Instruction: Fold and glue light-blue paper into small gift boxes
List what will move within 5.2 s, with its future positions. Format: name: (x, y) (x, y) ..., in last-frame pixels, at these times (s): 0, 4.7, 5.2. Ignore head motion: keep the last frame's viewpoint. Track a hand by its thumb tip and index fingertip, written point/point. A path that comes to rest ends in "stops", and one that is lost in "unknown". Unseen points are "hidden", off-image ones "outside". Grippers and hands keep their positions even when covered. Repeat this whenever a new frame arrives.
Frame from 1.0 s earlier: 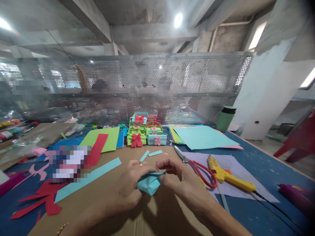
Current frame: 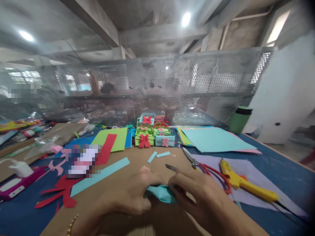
left hand: (149, 202)/(160, 202) (160, 203)/(167, 201) (159, 201)/(157, 204)

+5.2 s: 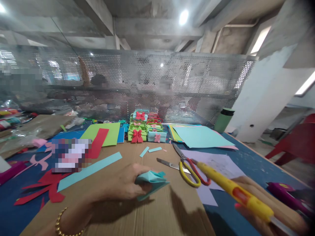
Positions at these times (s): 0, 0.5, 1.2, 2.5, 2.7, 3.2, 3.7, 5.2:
light-blue folded paper box: (152, 182) (154, 186) (155, 191) (155, 196) (155, 195) (156, 197) (155, 206) (153, 198)
left hand: (150, 190)/(148, 192) (153, 197)/(157, 198) (144, 196)/(159, 199) (144, 197)/(146, 207) (142, 199)/(146, 204) (142, 200)/(146, 206) (144, 210)/(143, 210) (156, 214)/(151, 218)

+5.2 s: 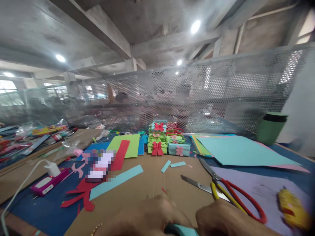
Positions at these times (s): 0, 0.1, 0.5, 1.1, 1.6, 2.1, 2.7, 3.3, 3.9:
light-blue folded paper box: (181, 230) outside outside (186, 230) (184, 231) (184, 224) (182, 212) (176, 187) (183, 189)
left hand: outside outside (182, 235)/outside (190, 224)/(192, 220) (187, 224)/(188, 226) (181, 217)/(186, 222) (183, 206)/(185, 211) (183, 214)/(194, 208) (166, 170)/(165, 168)

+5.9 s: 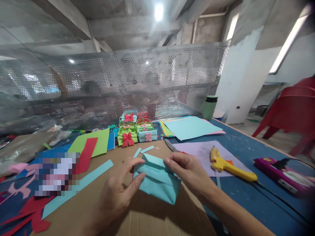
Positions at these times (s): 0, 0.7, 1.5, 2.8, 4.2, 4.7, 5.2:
light-blue folded paper box: (157, 179) (157, 179) (151, 173) (146, 174) (145, 170) stops
left hand: (141, 174)/(144, 162) (145, 179)/(144, 179) (143, 179)/(147, 178) (156, 189)/(160, 187) (150, 175)/(153, 179) (153, 178)/(150, 177) (150, 175)/(150, 179)
right hand: (164, 159)/(169, 173) (163, 160)/(166, 172) (174, 150)/(167, 156) (156, 170)/(157, 182) (149, 184)/(148, 186) (147, 179)/(150, 188) (147, 183)/(148, 186)

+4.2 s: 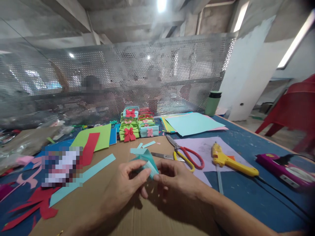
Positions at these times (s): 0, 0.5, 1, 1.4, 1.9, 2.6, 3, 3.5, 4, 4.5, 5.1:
light-blue folded paper box: (147, 164) (148, 163) (146, 164) (144, 163) (147, 158) (146, 151) (147, 156) (151, 161) (154, 159) stops
left hand: (152, 168)/(154, 172) (155, 172)/(151, 170) (152, 169)/(152, 172) (152, 168)/(152, 175) (146, 164)/(146, 162) (147, 161)/(149, 158) (142, 165)/(146, 157) (141, 174)/(151, 160) (151, 171)/(157, 157) (152, 168)/(161, 161) (152, 169)/(162, 159)
right hand: (151, 176)/(150, 179) (149, 172)/(152, 181) (149, 176)/(150, 179) (148, 182)/(150, 175) unknown

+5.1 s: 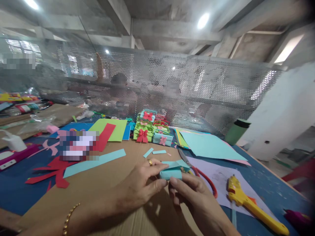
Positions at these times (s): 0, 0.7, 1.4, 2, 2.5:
left hand: (169, 180)/(181, 173) (169, 179)/(177, 178) (170, 176)/(175, 178) (167, 172)/(170, 179) (166, 171)/(170, 175)
right hand: (169, 177)/(171, 192) (168, 181)/(160, 177) (169, 174)/(164, 182) stops

